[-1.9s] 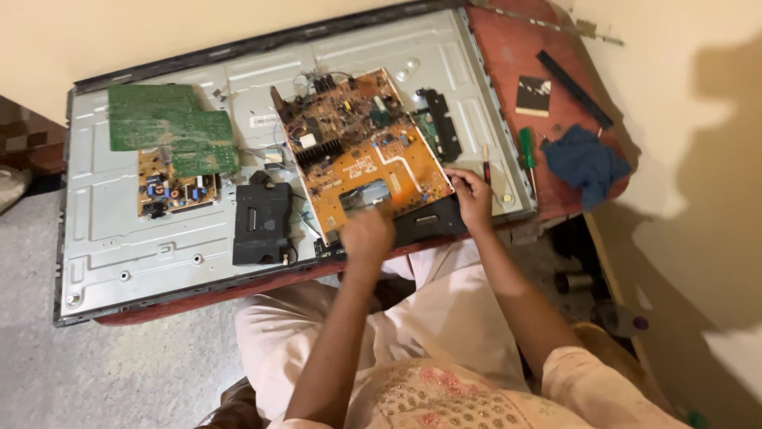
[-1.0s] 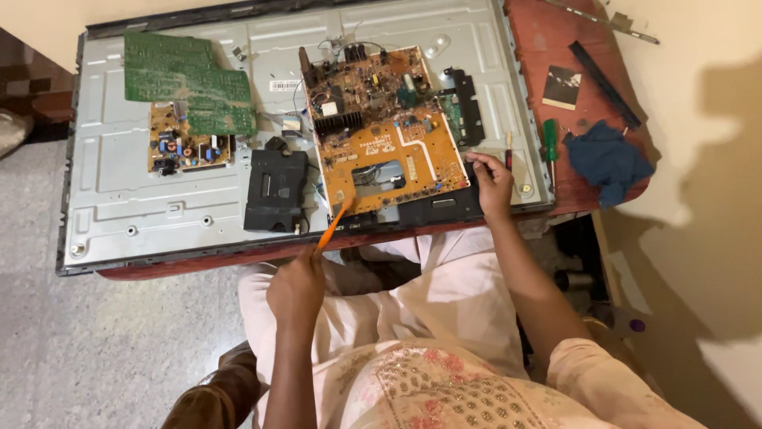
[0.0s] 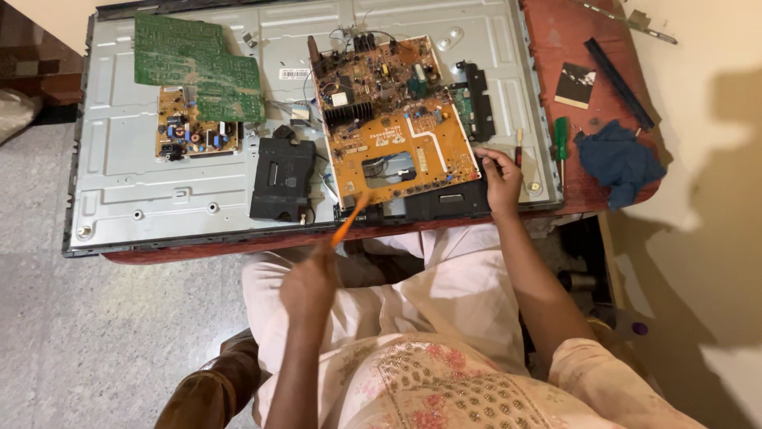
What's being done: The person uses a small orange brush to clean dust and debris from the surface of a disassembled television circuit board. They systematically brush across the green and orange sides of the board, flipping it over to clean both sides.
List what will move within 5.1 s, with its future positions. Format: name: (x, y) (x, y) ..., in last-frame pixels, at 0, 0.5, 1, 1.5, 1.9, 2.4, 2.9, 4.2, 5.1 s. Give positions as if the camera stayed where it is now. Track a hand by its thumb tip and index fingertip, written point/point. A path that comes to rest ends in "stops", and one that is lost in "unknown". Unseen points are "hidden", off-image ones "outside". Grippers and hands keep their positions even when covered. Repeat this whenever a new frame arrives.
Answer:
orange toothbrush: (346, 224) (328, 182) (331, 94) (331, 92) (311, 103) (327, 164) (324, 171) (340, 181) (337, 182)
left hand: (330, 253)/(329, 246) (313, 203)/(310, 204) (312, 105)/(305, 108) (309, 94)/(306, 99) (296, 115)/(291, 118) (319, 194)/(313, 196) (321, 196)/(318, 197) (323, 205)/(319, 208) (317, 202)/(311, 203)

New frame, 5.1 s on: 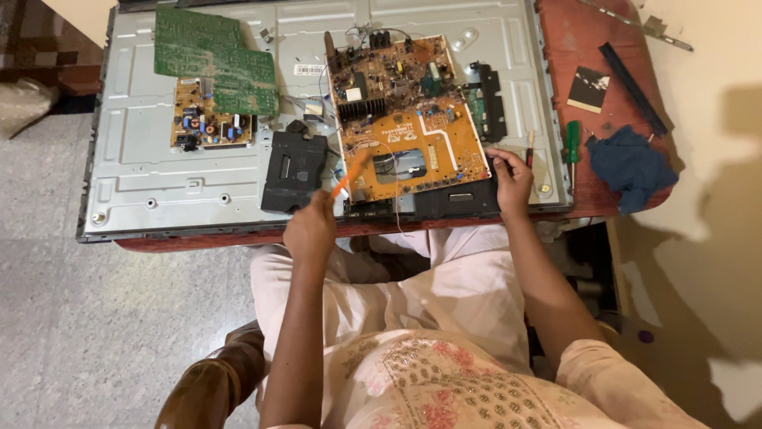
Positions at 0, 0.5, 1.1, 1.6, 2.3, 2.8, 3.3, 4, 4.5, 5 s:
orange toothbrush: (348, 178) (294, 163) (357, 166) (363, 159) (413, 159) (366, 202) (388, 203) (440, 189) (414, 147) (445, 157)
left hand: (328, 197)/(322, 198) (283, 200)/(286, 203) (338, 184)/(332, 190) (350, 174)/(344, 179) (401, 164)/(389, 183) (347, 225)/(343, 227) (368, 230)/(363, 236) (419, 203)/(409, 207) (392, 171)/(389, 163) (428, 170)/(425, 167)

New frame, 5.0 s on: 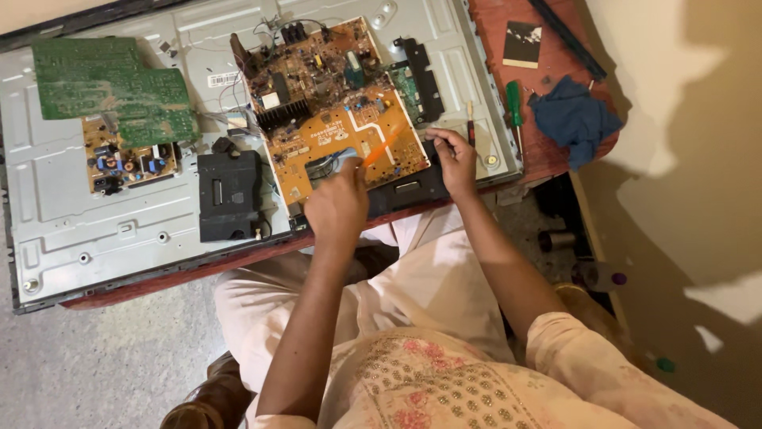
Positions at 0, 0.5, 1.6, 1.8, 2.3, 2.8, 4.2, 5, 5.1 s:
orange toothbrush: (376, 153) (396, 189) (345, 207) (354, 207) (340, 212) (328, 222) (333, 216) (323, 142) (316, 153)
left hand: (361, 170)/(359, 165) (374, 201)/(370, 201) (323, 230)/(320, 224) (334, 226)/(332, 217) (316, 234)/(315, 225) (305, 243)/(302, 239) (310, 238)/(306, 236) (315, 169)/(305, 156) (307, 179)/(301, 167)

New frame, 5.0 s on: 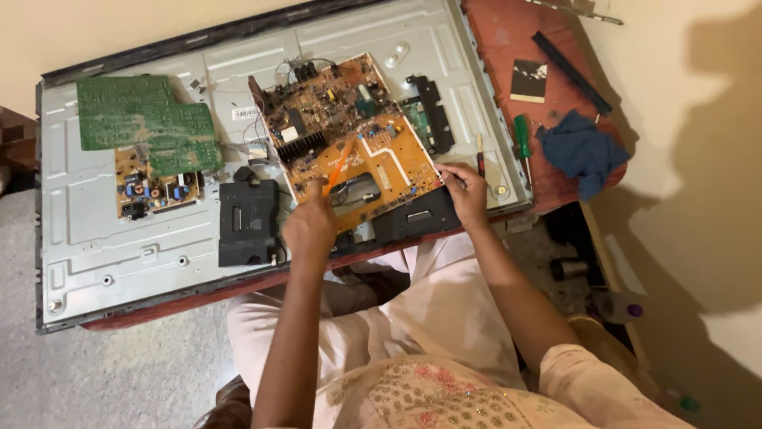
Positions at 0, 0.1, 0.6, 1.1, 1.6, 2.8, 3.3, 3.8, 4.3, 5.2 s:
orange toothbrush: (336, 170) (329, 180) (311, 194) (297, 227) (304, 222) (299, 245) (305, 211) (293, 210) (316, 192) (304, 216)
left hand: (327, 196)/(319, 183) (319, 205)/(314, 193) (307, 218)/(299, 209) (290, 262)/(284, 251) (296, 255)/(291, 242) (292, 276)/(287, 263) (289, 240)/(288, 228) (283, 242)/(279, 232) (305, 222)/(300, 209) (299, 257)/(293, 229)
right hand: (444, 172)/(438, 166) (443, 172)/(438, 166) (443, 173)/(438, 167) (443, 174)/(438, 168) (443, 172)/(438, 167) (444, 171)/(439, 164) (446, 172)/(441, 165) (445, 173)/(440, 165) (445, 172)/(440, 165) (432, 194)/(433, 174)

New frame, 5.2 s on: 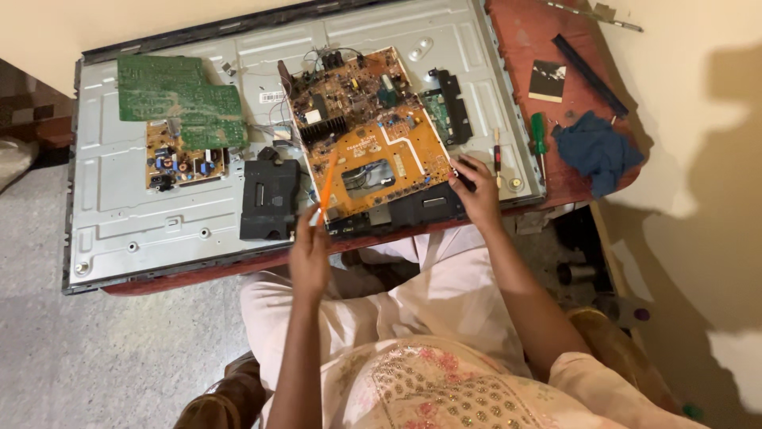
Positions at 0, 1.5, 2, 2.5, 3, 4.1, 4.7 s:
orange toothbrush: (326, 191) (426, 152) (446, 154) (466, 165) (423, 172) (409, 170) (424, 164)
left hand: (320, 228)/(315, 203) (278, 264)/(251, 242) (288, 266)/(261, 239) stops
right hand: (449, 179)/(451, 159) (441, 181)/(434, 164) (460, 176)/(455, 157) (478, 182)/(475, 166) (443, 190)/(440, 177) (425, 194)/(418, 177) (442, 195)/(436, 173)

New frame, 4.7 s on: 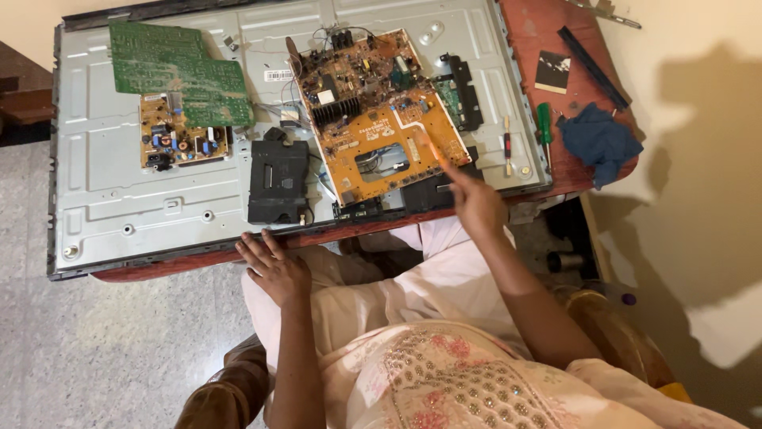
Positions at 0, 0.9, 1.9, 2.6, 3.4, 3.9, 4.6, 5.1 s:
orange toothbrush: (436, 153) (419, 124) (487, 119) (484, 122) (416, 117) (407, 117) (397, 111) (409, 128)
large orange circuit board: (376, 116) (376, 116) (391, 118) (387, 131) (381, 129) (376, 128) stops
left hand: (292, 255)/(261, 229) (297, 242)/(257, 226) (411, 190)/(401, 174) (417, 212)/(412, 179) (404, 180)/(394, 171) (407, 187)/(397, 165) stops
right hand: (452, 185)/(448, 162) (433, 151)/(422, 132) (489, 151)/(495, 131) (485, 153)/(492, 133) (437, 151)/(430, 129) (423, 148)/(415, 128) (418, 139)/(407, 126) (428, 154)/(418, 140)

